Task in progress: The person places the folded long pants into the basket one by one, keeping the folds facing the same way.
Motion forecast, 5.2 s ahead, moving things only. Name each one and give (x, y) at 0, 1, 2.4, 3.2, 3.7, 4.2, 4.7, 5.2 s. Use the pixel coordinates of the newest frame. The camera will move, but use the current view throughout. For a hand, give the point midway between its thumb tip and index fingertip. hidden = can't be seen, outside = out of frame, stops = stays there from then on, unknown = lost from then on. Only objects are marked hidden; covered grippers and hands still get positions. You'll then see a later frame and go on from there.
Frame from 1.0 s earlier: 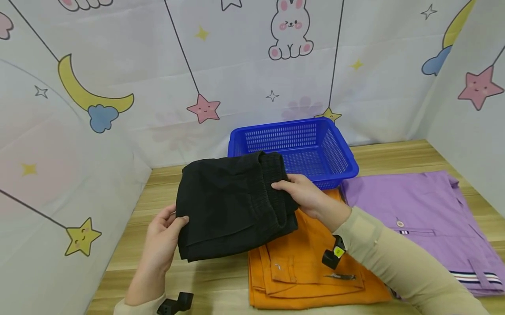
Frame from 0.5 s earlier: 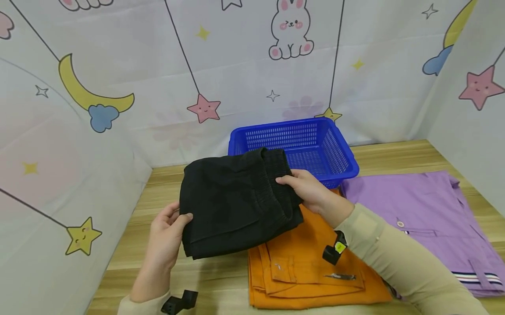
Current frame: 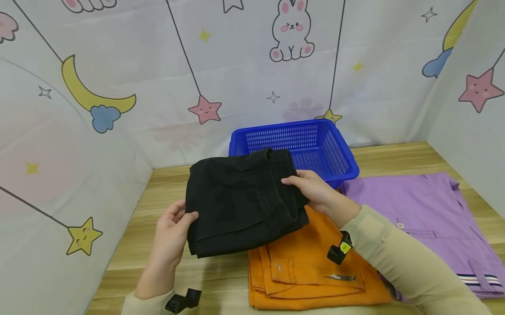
folded black pants: (245, 202) (257, 196) (267, 191) (270, 190) (271, 190) (276, 188) (279, 188) (284, 188)
left hand: (194, 206) (205, 198) (215, 191) (218, 189) (218, 187) (223, 186) (226, 186) (230, 186)
right hand: (276, 178) (287, 174) (297, 172) (300, 173) (299, 170) (304, 168) (307, 168) (313, 169)

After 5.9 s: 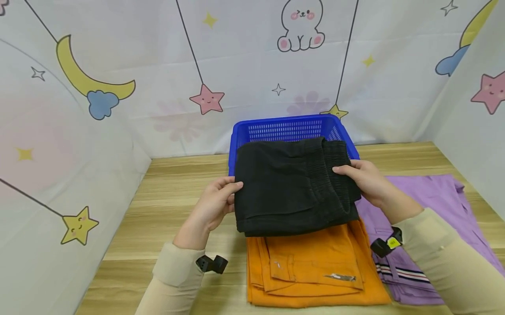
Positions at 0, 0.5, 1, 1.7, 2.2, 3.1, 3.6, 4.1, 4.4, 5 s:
folded black pants: (296, 187) (299, 188) (299, 191) (299, 188) (302, 186) (303, 181) (303, 178) (302, 175) stops
left hand: (238, 181) (241, 179) (244, 183) (244, 181) (246, 179) (247, 173) (248, 169) (246, 167) stops
right hand: (326, 168) (330, 170) (331, 173) (331, 167) (334, 165) (335, 161) (336, 159) (334, 157) stops

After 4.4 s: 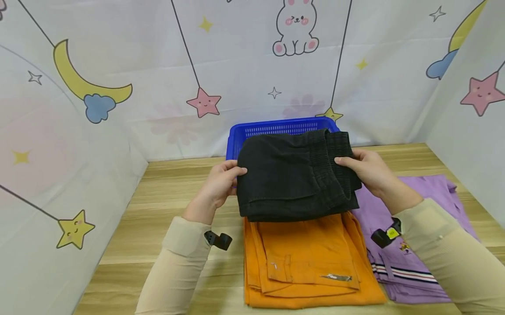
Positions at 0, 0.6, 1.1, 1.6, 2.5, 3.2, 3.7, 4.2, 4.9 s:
folded black pants: (297, 176) (297, 173) (296, 171) (296, 167) (295, 162) (294, 158) (293, 157) (292, 154) (291, 152)
left hand: (243, 167) (244, 165) (244, 162) (243, 158) (243, 152) (243, 149) (243, 148) stops
right hand: (328, 158) (328, 156) (328, 155) (327, 152) (326, 147) (326, 142) (323, 139) (322, 136) (321, 135)

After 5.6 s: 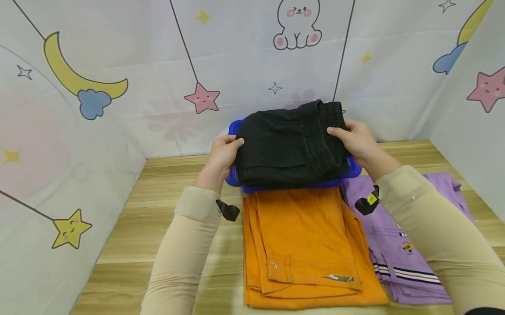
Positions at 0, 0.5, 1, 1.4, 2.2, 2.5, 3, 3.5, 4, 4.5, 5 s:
right hand: (322, 127) (321, 124) (321, 123) (320, 121) (317, 122) (316, 124) (314, 127) (313, 129) (313, 131) (313, 135) (313, 136)

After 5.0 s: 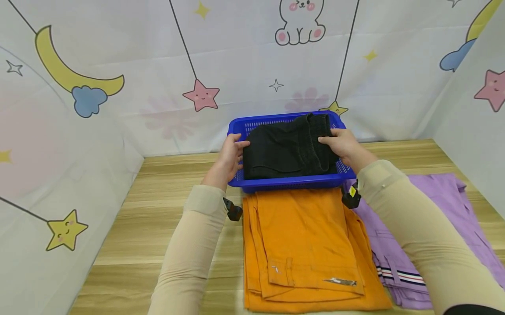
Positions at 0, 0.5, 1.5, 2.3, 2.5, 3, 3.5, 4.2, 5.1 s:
left hand: (242, 139) (243, 139) (244, 137) (245, 142) (247, 144) (250, 153) (252, 161) (251, 172) (248, 180)

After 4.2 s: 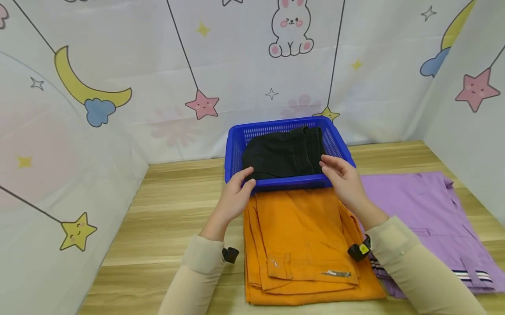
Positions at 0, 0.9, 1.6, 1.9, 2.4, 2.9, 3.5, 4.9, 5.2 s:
left hand: (249, 173) (246, 180) (248, 185) (249, 189) (250, 193) (252, 197) (255, 199) (257, 204) (255, 206)
right hand: (316, 161) (320, 166) (321, 177) (325, 183) (329, 191) (330, 200) (329, 216) (322, 236) (321, 237)

